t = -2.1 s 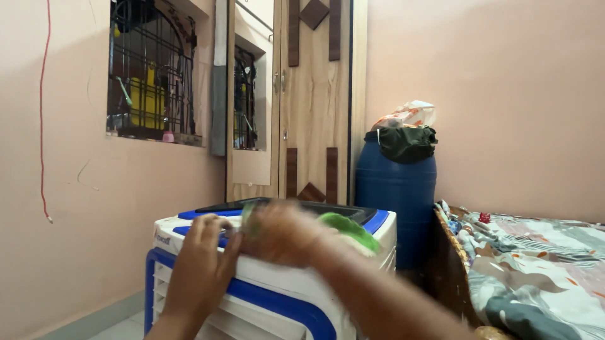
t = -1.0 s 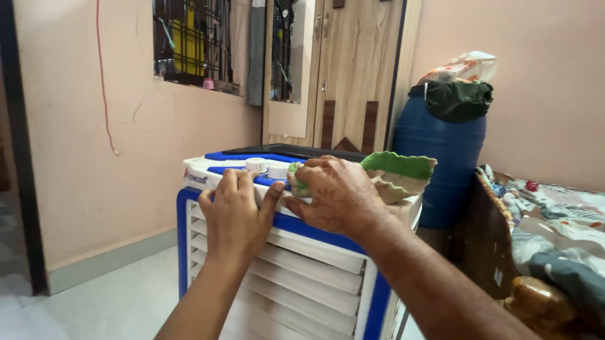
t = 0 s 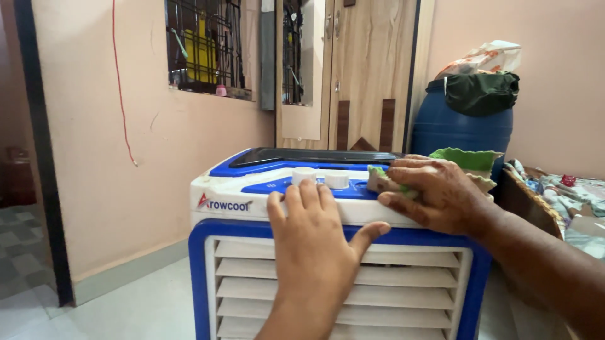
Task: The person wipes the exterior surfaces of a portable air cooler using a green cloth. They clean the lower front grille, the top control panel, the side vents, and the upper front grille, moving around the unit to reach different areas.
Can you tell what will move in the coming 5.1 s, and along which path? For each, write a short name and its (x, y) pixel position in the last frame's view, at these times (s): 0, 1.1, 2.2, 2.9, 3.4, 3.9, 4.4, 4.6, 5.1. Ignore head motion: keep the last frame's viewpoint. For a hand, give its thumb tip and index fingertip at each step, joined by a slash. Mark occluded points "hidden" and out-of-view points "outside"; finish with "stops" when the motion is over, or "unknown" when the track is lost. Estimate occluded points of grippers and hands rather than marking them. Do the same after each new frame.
green and beige cloth: (446, 170) (382, 168) (397, 178) (409, 182) (368, 167) (383, 179) (376, 271) (371, 323) (360, 260)
white and blue air cooler: (340, 253) (333, 328) stops
left hand: (386, 223)/(317, 180) (313, 177)/(283, 179) (306, 175)/(282, 182) (302, 175)/(281, 181) (296, 203)/(277, 183) (336, 296)/(323, 255) (331, 316)/(321, 277) (332, 327)/(322, 287) outside/(313, 303)
right hand: (379, 199)/(386, 185) (377, 175)/(383, 160) (404, 181)/(396, 165) (413, 183)/(404, 173) (370, 164)/(362, 157) (394, 190)/(389, 166) (364, 298)/(363, 272) outside/(362, 325) (368, 290)/(361, 266)

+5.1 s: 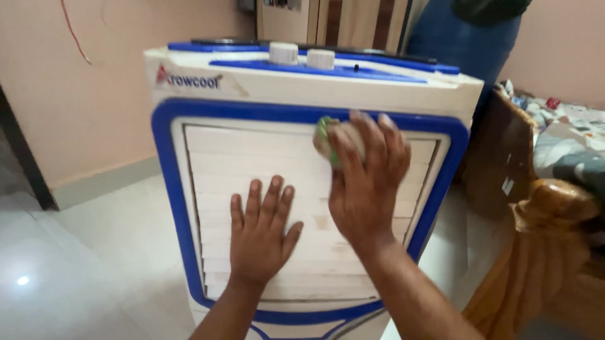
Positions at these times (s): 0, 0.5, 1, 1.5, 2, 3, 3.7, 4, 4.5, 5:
green and beige cloth: (337, 141) (332, 256) (327, 268) (342, 203) (354, 225) (268, 155) (247, 195) (208, 186) (226, 237) (212, 240)
left hand: (300, 223)/(289, 185) (294, 225)/(289, 191) (298, 226)/(292, 194) (300, 233)/(286, 203) (300, 239)/(285, 209) (225, 220)/(204, 189) (199, 221)/(164, 195) (180, 216)/(160, 192) (190, 220)/(174, 196) (187, 220)/(173, 199)
right hand: (342, 171)/(337, 145) (309, 280)/(311, 266) (315, 274)/(322, 259) (326, 198)/(341, 188) (341, 234)/(354, 219) (266, 179)/(269, 155) (248, 216)/(236, 197) (213, 209)/(201, 184) (234, 258)/(215, 241) (216, 259)/(205, 245)

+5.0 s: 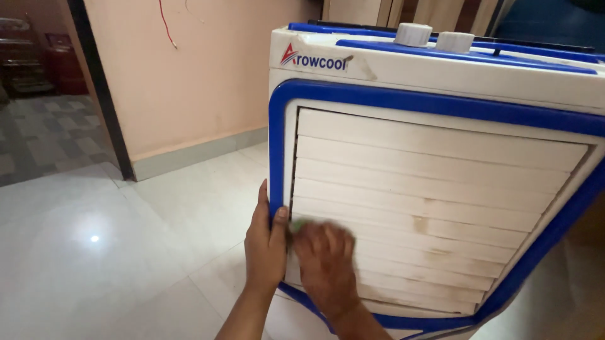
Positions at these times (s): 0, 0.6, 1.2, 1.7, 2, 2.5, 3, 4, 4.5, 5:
green and beige cloth: (304, 230) (386, 140) (375, 247) (479, 145) (439, 261) (543, 162) (445, 269) (446, 273) (443, 207) (526, 184)
left hand: (283, 208)/(266, 186) (339, 188)/(311, 148) (372, 268)/(349, 209) (430, 208)/(420, 158) (426, 204)/(414, 160) (441, 252)/(413, 173) (431, 261)/(411, 173) (425, 268)/(407, 177) (420, 265)/(413, 186) (381, 208)/(355, 141)
right hand: (307, 250)/(298, 234) (394, 165)/(384, 137) (373, 270)/(366, 248) (484, 183)/(481, 150) (439, 284)/(431, 263) (519, 188)/(534, 164) (449, 297)/(441, 270) (455, 288)/(445, 267) (442, 226)/(443, 198) (502, 201)/(538, 177)

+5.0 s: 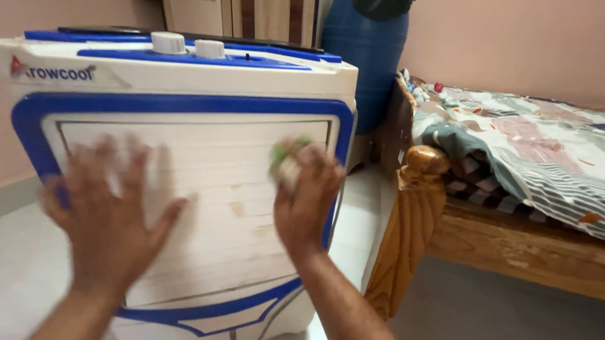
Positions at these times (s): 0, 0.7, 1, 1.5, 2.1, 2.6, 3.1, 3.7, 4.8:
green and beige cloth: (288, 161) (238, 171) (263, 163) (256, 196) (181, 205) (261, 220) (292, 249) (244, 274) (283, 279)
left hand: (184, 206)/(138, 149) (146, 181)/(90, 137) (143, 182)/(110, 144) (151, 190)/(120, 151) (169, 197)/(133, 170) (169, 202)/(134, 171) (175, 233)/(147, 202) (183, 260)/(157, 223) (202, 295)/(161, 235)
right hand: (280, 177)/(291, 154) (228, 177)/(229, 157) (242, 163)/(269, 149) (251, 208)/(249, 190) (177, 232)/(178, 206) (250, 226)/(255, 212) (286, 257)/(283, 248) (249, 290)/(233, 285) (277, 300)/(269, 293)

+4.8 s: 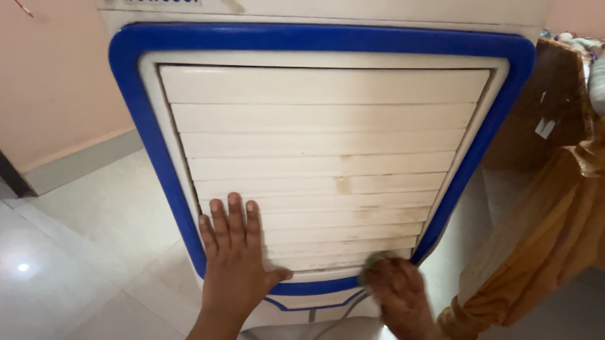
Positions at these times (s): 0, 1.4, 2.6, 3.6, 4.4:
green and beige cloth: (378, 266) (337, 290) (257, 298) (315, 293) (320, 289)
left hand: (290, 274)/(247, 205) (175, 277)/(175, 262) (170, 287)/(191, 266) (186, 276)/(190, 262) (230, 277)/(189, 274)
right hand: (370, 289)/(362, 281) (329, 321)/(310, 312) (269, 320)/(250, 316) (308, 322)/(295, 316) (321, 312)/(304, 312)

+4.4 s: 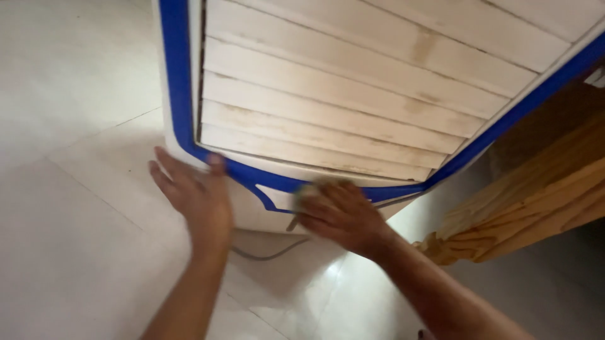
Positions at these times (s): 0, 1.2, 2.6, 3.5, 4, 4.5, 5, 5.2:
green and beige cloth: (316, 194) (361, 194) (346, 190) (413, 197) (400, 203) (333, 232) (349, 229) (321, 236)
left hand: (219, 154)/(159, 146) (324, 239)/(319, 186) (317, 240)/(308, 184) (326, 251)/(336, 199) (326, 251)/(336, 199) (323, 254)/(338, 200) (329, 249)/(336, 201) (326, 242)/(338, 205)
right hand: (311, 217)/(295, 213) (361, 215)/(358, 193) (346, 211)/(344, 199) (396, 206)/(426, 195) (394, 202)/(419, 191) (342, 233)/(354, 224) (358, 222)/(363, 215) (336, 223)/(326, 215)

